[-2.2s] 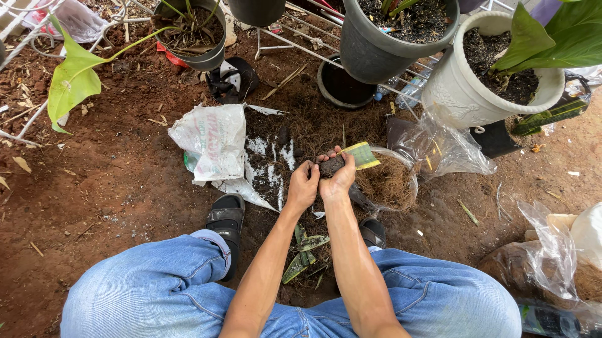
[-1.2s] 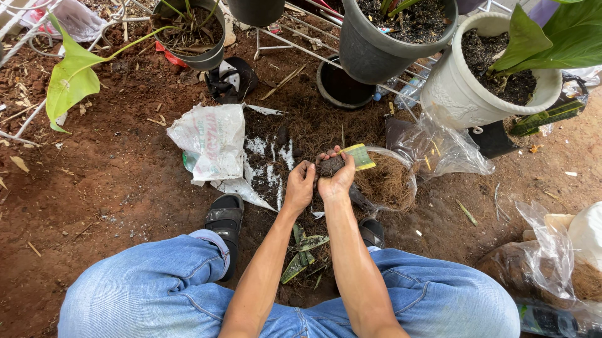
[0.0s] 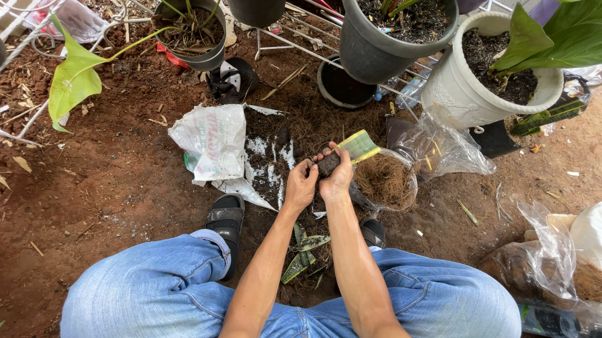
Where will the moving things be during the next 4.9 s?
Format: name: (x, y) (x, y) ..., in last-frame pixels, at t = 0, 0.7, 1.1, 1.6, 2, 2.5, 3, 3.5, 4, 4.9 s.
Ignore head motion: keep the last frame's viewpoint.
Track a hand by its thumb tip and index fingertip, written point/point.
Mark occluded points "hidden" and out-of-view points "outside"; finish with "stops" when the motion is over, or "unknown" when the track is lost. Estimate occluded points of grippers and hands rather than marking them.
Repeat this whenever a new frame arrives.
yellow-edged snake plant cutting with soil ball: (349, 153) (364, 156) (353, 146) (335, 139) (339, 137) (337, 135) (334, 135) (338, 136) (328, 135) (286, 146)
left hand: (317, 165)/(320, 170) (304, 164)/(306, 169) (299, 164)/(300, 174) (302, 164)/(308, 172) (301, 164)/(305, 173) (303, 169)/(307, 173) (302, 168)/(307, 171) (302, 168)/(306, 173) (294, 162)/(275, 155) (261, 151)/(282, 140)
right hand: (338, 148)/(332, 145) (355, 146)/(351, 143) (335, 143)/(334, 141) (327, 144)/(322, 145) (331, 144)/(324, 142) (331, 143)/(324, 144) (316, 145)/(315, 151) (337, 139)/(319, 153) (322, 141)/(309, 156) (289, 153)/(293, 154)

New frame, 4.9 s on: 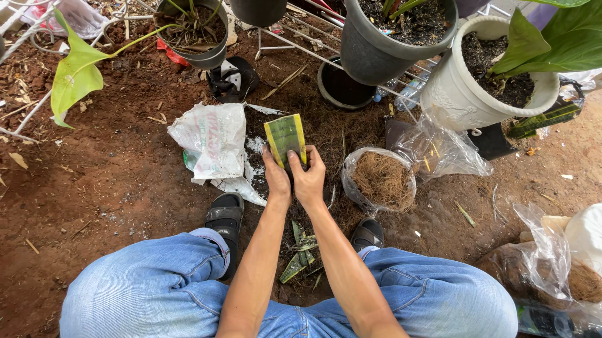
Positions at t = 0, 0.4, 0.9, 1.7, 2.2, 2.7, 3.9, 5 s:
yellow-edged snake plant cutting with soil ball: (287, 146) (289, 144) (274, 136) (258, 149) (259, 157) (258, 159) (270, 151) (270, 141)
dark clump of soil: hidden hidden hidden hidden (307, 179) (308, 180) (303, 169) (297, 165)
left hand: (262, 149)/(283, 140) (269, 149)/(291, 142) (253, 143)/(274, 134) (237, 150)/(268, 148) (275, 158)/(275, 159) (274, 160)/(271, 161) (279, 157)/(278, 153) (277, 155)/(278, 148)
right hand: (290, 152)/(294, 153) (297, 151)/(301, 152) (285, 150)/(288, 156) (299, 157)/(297, 151) (295, 184)/(301, 172) (296, 183)/(306, 170) (294, 163)/(297, 155) (288, 164)/(288, 162)

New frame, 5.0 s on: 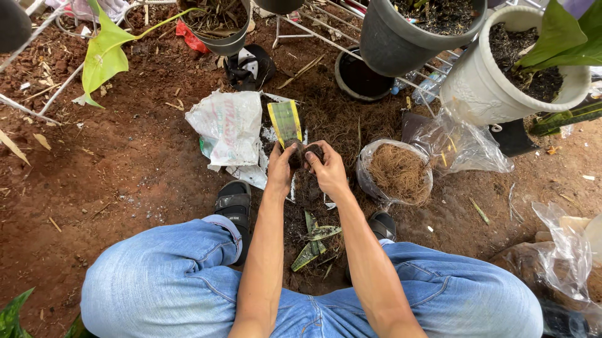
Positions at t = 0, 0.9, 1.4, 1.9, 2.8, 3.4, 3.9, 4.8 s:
dark clump of soil: (314, 154) (304, 158) (301, 162) (298, 164) (301, 161) (300, 159) (302, 163) (302, 164)
left hand: (294, 144)/(295, 137) (284, 141)/(287, 134) (276, 140)/(284, 135) (265, 140)/(279, 140) (269, 140)/(286, 138) (268, 141)/(284, 138) (265, 142)/(280, 135) (261, 141)/(267, 137)
right hand: (305, 153)/(304, 151) (294, 160)/(299, 154) (290, 168)/(298, 163) (289, 168)/(292, 162) (291, 164)/(291, 157) (290, 163)/(291, 155) (294, 167)/(298, 158) (295, 167)/(292, 162)

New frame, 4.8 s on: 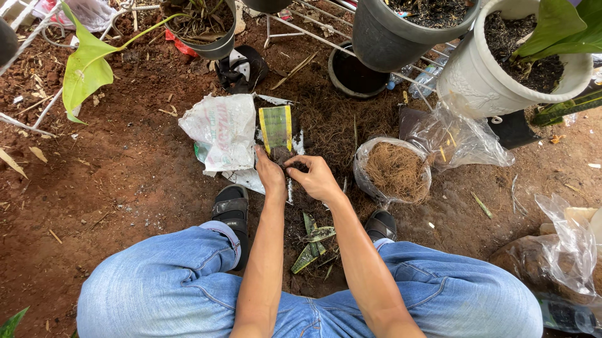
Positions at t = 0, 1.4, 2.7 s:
left hand: (255, 145)/(262, 140) (253, 148)/(264, 141) (259, 149)/(278, 143)

